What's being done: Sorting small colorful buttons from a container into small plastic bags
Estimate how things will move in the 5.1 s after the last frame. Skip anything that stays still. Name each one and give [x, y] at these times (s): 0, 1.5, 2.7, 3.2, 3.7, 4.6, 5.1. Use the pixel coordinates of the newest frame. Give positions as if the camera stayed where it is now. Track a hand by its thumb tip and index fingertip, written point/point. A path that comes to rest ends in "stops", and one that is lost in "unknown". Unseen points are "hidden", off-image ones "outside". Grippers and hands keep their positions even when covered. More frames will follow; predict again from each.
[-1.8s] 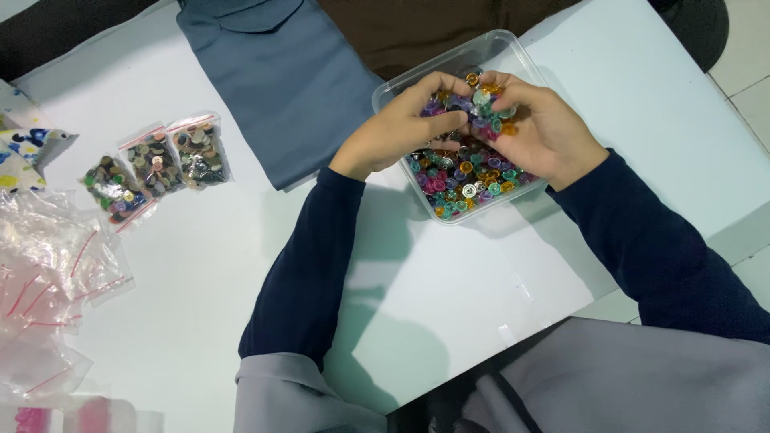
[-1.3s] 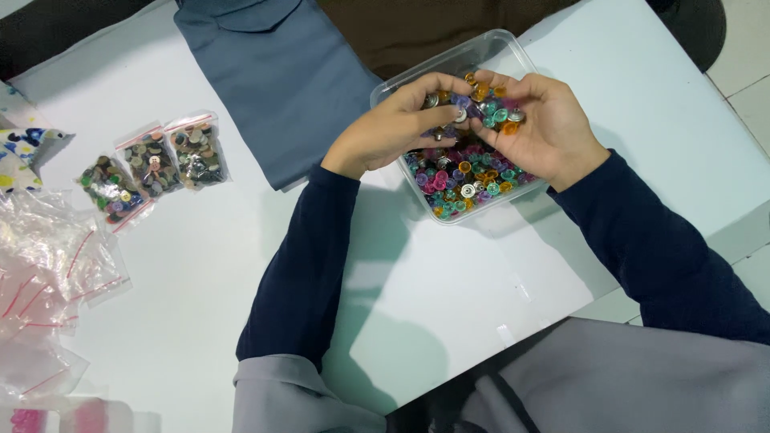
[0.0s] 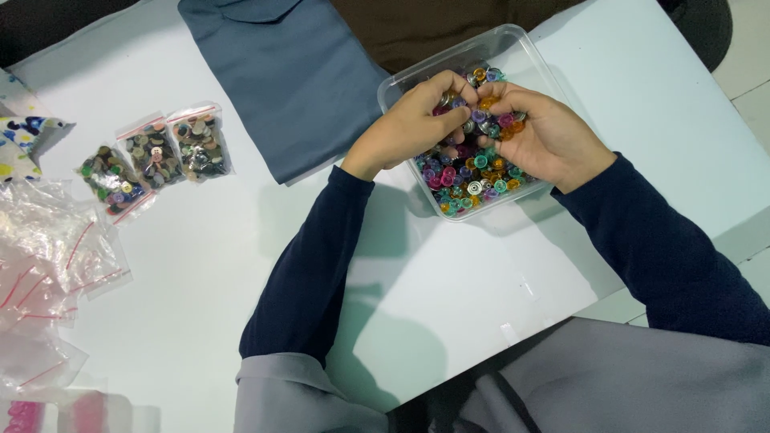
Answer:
left hand: [465, 110]/[472, 106] [452, 116]/[450, 112] [306, 234]/[297, 223] [308, 234]/[298, 226] [320, 223]/[292, 197] [430, 154]/[433, 118] [443, 121]/[446, 89]
right hand: [490, 111]/[482, 95] [480, 95]/[482, 100] [315, 223]/[315, 215] [322, 220]/[318, 215] [327, 208]/[318, 181] [452, 152]/[442, 127] [474, 126]/[449, 98]

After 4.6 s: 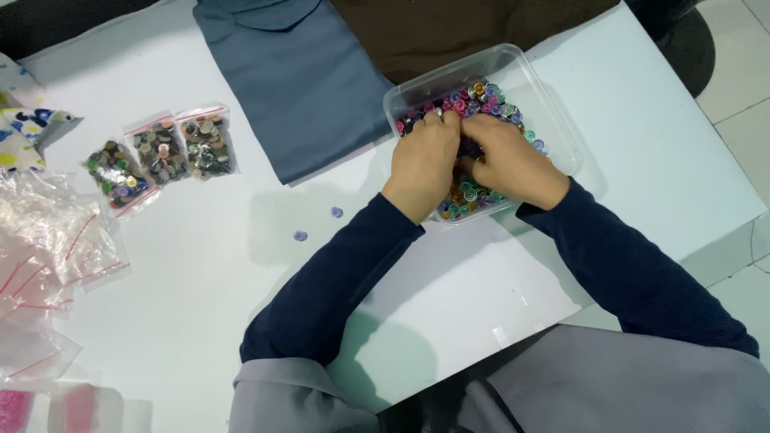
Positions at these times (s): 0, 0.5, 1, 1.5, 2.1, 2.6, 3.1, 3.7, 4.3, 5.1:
translucent purple button: [301, 236] [301, 236] [301, 236] [301, 236] [301, 236] hidden hidden hidden [293, 228] [308, 222]
translucent purple button: [337, 212] [337, 212] [337, 212] [337, 212] [337, 212] hidden hidden hidden hidden [356, 193]
translucent purple button: hidden hidden hidden hidden hidden hidden [253, 238] hidden hidden [239, 247]
translucent purple button: hidden hidden hidden hidden [462, 119] [358, 189] [264, 252] [247, 261] [248, 253] [270, 241]
left hand: [436, 161]/[441, 126] [452, 128]/[456, 98] [467, 138]/[466, 128] [466, 129]/[486, 103] [460, 119]/[464, 105] [325, 178]/[334, 165] [261, 247]/[254, 233] [269, 256]/[257, 236] [277, 243]/[272, 229] [247, 261]/[245, 241]
right hand: [459, 159]/[450, 134] [483, 134]/[459, 106] [489, 124]/[463, 112] [475, 124]/[456, 121] [463, 127]/[454, 121] [399, 164]/[386, 149] [284, 243]/[286, 227] [273, 250]/[280, 222] [309, 221]/[313, 210] [356, 201]/[350, 195]

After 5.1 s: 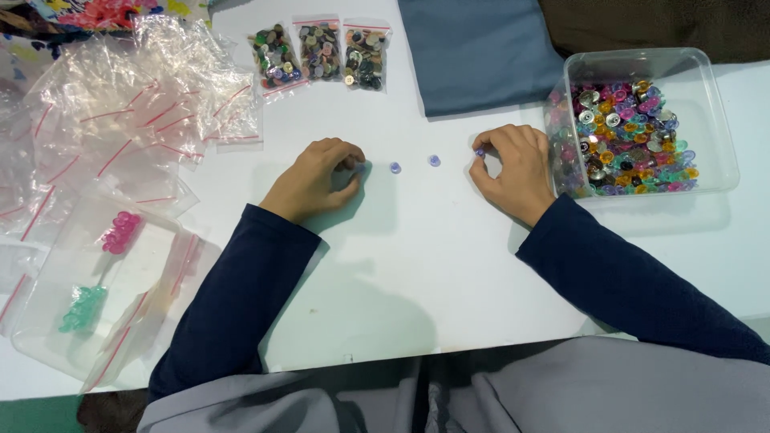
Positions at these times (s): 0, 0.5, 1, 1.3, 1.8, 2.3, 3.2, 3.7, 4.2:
left hand: [357, 181]/[362, 162] [367, 185]/[368, 162] [417, 178]/[424, 144] [576, 163]/[592, 137] [577, 172]/[585, 116] [575, 133]/[586, 117] [637, 116]/[630, 94] [636, 109]/[621, 116] [615, 105]/[628, 73]
right hand: [478, 159]/[476, 151] [474, 161]/[479, 145] [489, 169]/[493, 136] [619, 113]/[620, 69] [595, 161]/[602, 104] [627, 136]/[620, 105] [662, 118]/[639, 104] [658, 114]/[637, 99] [647, 107]/[649, 104]

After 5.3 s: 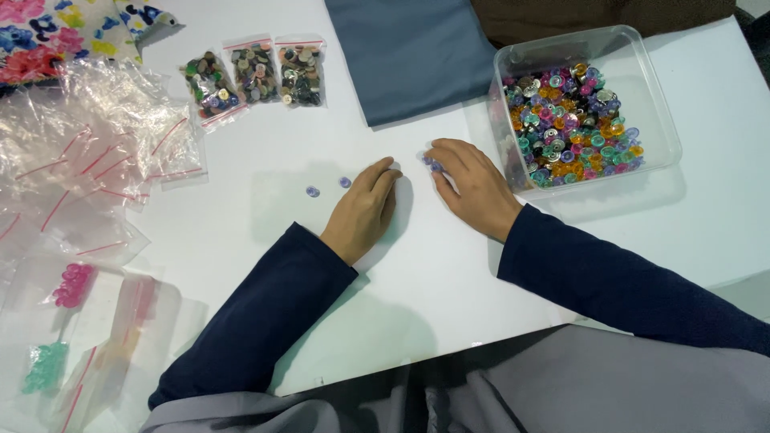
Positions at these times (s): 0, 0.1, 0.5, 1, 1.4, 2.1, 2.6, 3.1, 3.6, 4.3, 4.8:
left hand: [389, 187]/[397, 174] [389, 185]/[397, 170] [389, 189]/[402, 173] [389, 191]/[400, 179] [397, 187]/[406, 164] [393, 185]/[401, 172] [428, 161]/[436, 145] [522, 120]/[532, 108] [509, 107]/[513, 123] [514, 109]/[537, 94] [510, 101]/[528, 95]
right hand: [434, 171]/[427, 154] [431, 172]/[422, 149] [439, 174]/[415, 155] [438, 174]/[417, 155] [438, 173]/[418, 153] [433, 174]/[419, 155] [450, 174]/[439, 137] [531, 142]/[535, 106] [549, 118]/[544, 105] [545, 131]/[546, 119] [575, 99]/[552, 94]

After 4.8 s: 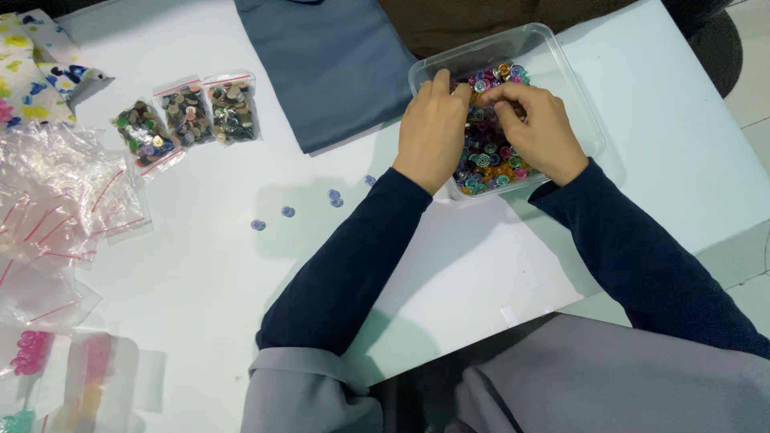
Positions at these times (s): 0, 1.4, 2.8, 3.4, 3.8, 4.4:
translucent purple button: hidden [313, 172] hidden hidden hidden [275, 230]
translucent purple button: hidden [409, 164] hidden [314, 214] stops
left hand: [444, 112]/[459, 104] [313, 177]/[320, 162] [270, 234]/[276, 222] [277, 237]/[277, 220] [283, 244]/[269, 213] [461, 156]/[456, 115]
right hand: [501, 104]/[479, 101] [412, 170]/[399, 159] [319, 215]/[306, 210] [316, 218]/[303, 208] [319, 220]/[308, 206] [480, 107]/[487, 49]

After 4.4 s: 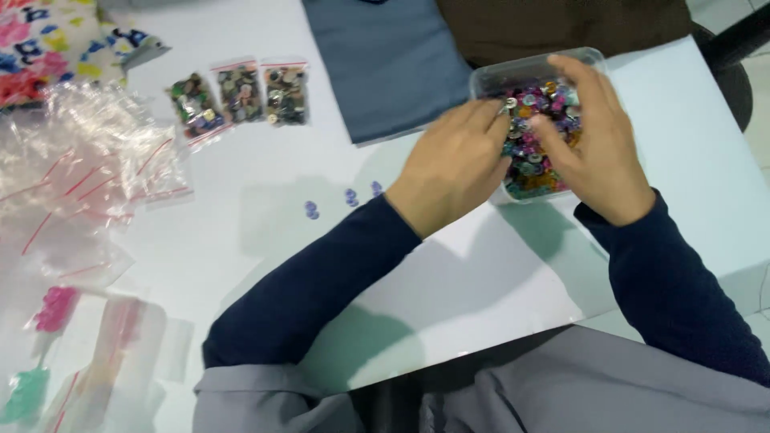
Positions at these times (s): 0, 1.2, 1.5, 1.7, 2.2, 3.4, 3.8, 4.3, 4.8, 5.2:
translucent purple button: hidden hidden hidden hidden hidden [315, 163] [257, 217] [267, 222] hidden hidden
translucent purple button: hidden hidden hidden hidden hidden [467, 139] [298, 219] [269, 219] [253, 232] hidden
small clear zip bag: [165, 176] [165, 176] [165, 176] [165, 176] [165, 176] [165, 176] [165, 176] [165, 176] [165, 176] [176, 190]
left hand: [504, 160]/[505, 122] [500, 138]/[518, 113] [522, 129]/[525, 106] [518, 126]/[531, 96] [502, 154]/[500, 151] [323, 165]/[322, 155] [266, 221]/[257, 207] [279, 230]/[265, 219] [194, 205]/[176, 185] [222, 207]/[218, 204]
right hand: [537, 116]/[551, 63] [549, 120]/[529, 103] [554, 112]/[537, 107] [553, 109]/[533, 112] [562, 104]/[539, 98] [459, 150]/[462, 129] [299, 227]/[291, 216] [278, 225]/[266, 208] [235, 217]/[218, 192] [228, 224]/[204, 189]

